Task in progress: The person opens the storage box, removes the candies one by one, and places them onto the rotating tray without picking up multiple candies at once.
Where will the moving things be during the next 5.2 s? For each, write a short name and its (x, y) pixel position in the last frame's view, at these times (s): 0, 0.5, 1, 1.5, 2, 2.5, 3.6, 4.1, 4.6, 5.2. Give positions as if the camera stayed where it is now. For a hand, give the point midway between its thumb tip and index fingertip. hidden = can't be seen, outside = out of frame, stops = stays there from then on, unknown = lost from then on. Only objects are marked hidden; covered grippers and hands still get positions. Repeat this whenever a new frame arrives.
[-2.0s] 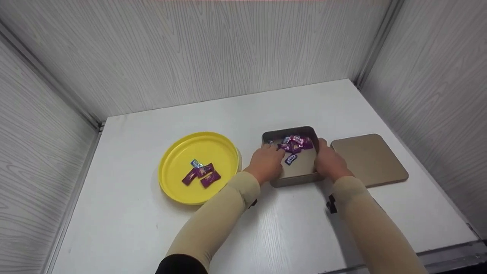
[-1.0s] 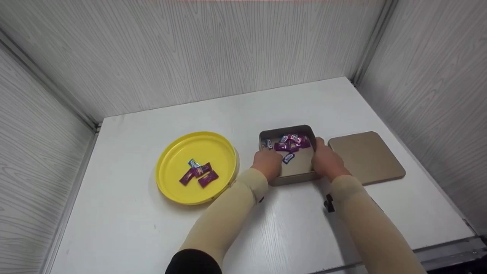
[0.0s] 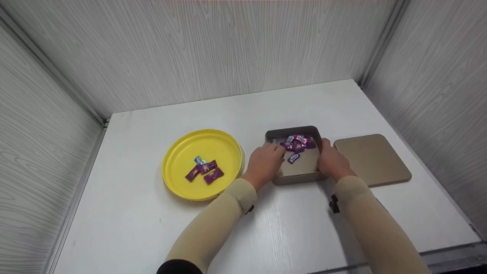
red candy with white label: hidden hidden (203, 155) (189, 164) (188, 169) stops
left hand: (279, 152) (245, 146) (202, 151) (184, 159) (183, 163) (217, 149) (292, 151) (292, 157) (289, 152) (290, 148)

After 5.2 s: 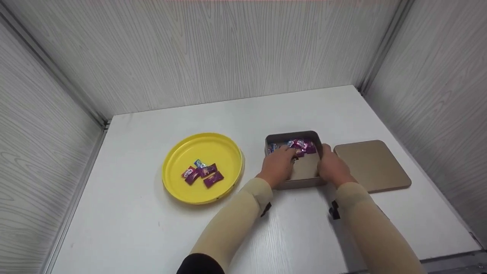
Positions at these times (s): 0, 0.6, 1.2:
dark candy with white label: (294, 158) (259, 155) (229, 161)
left hand: (290, 153) (257, 151) (225, 155)

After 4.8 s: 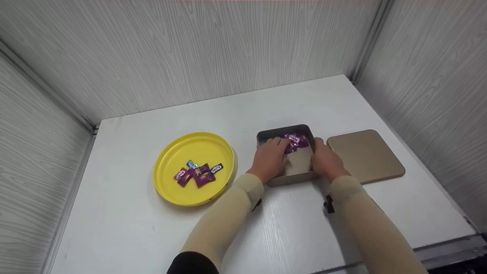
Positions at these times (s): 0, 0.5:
purple wrapped candy: (288, 150) (260, 146)
left hand: (284, 144) (255, 142)

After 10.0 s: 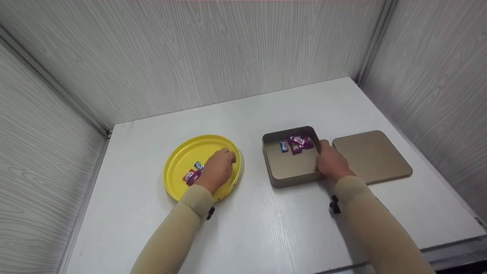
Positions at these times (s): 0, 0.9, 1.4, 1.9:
left hand: (231, 158) (228, 168) (239, 157) (276, 149)

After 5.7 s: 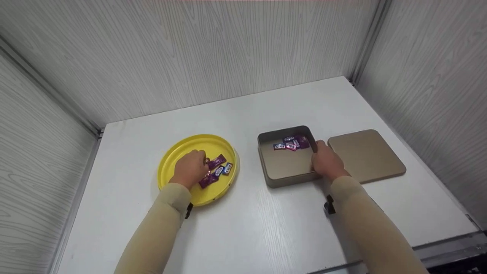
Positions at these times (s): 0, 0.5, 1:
left hand: (203, 162) (193, 166) (221, 151)

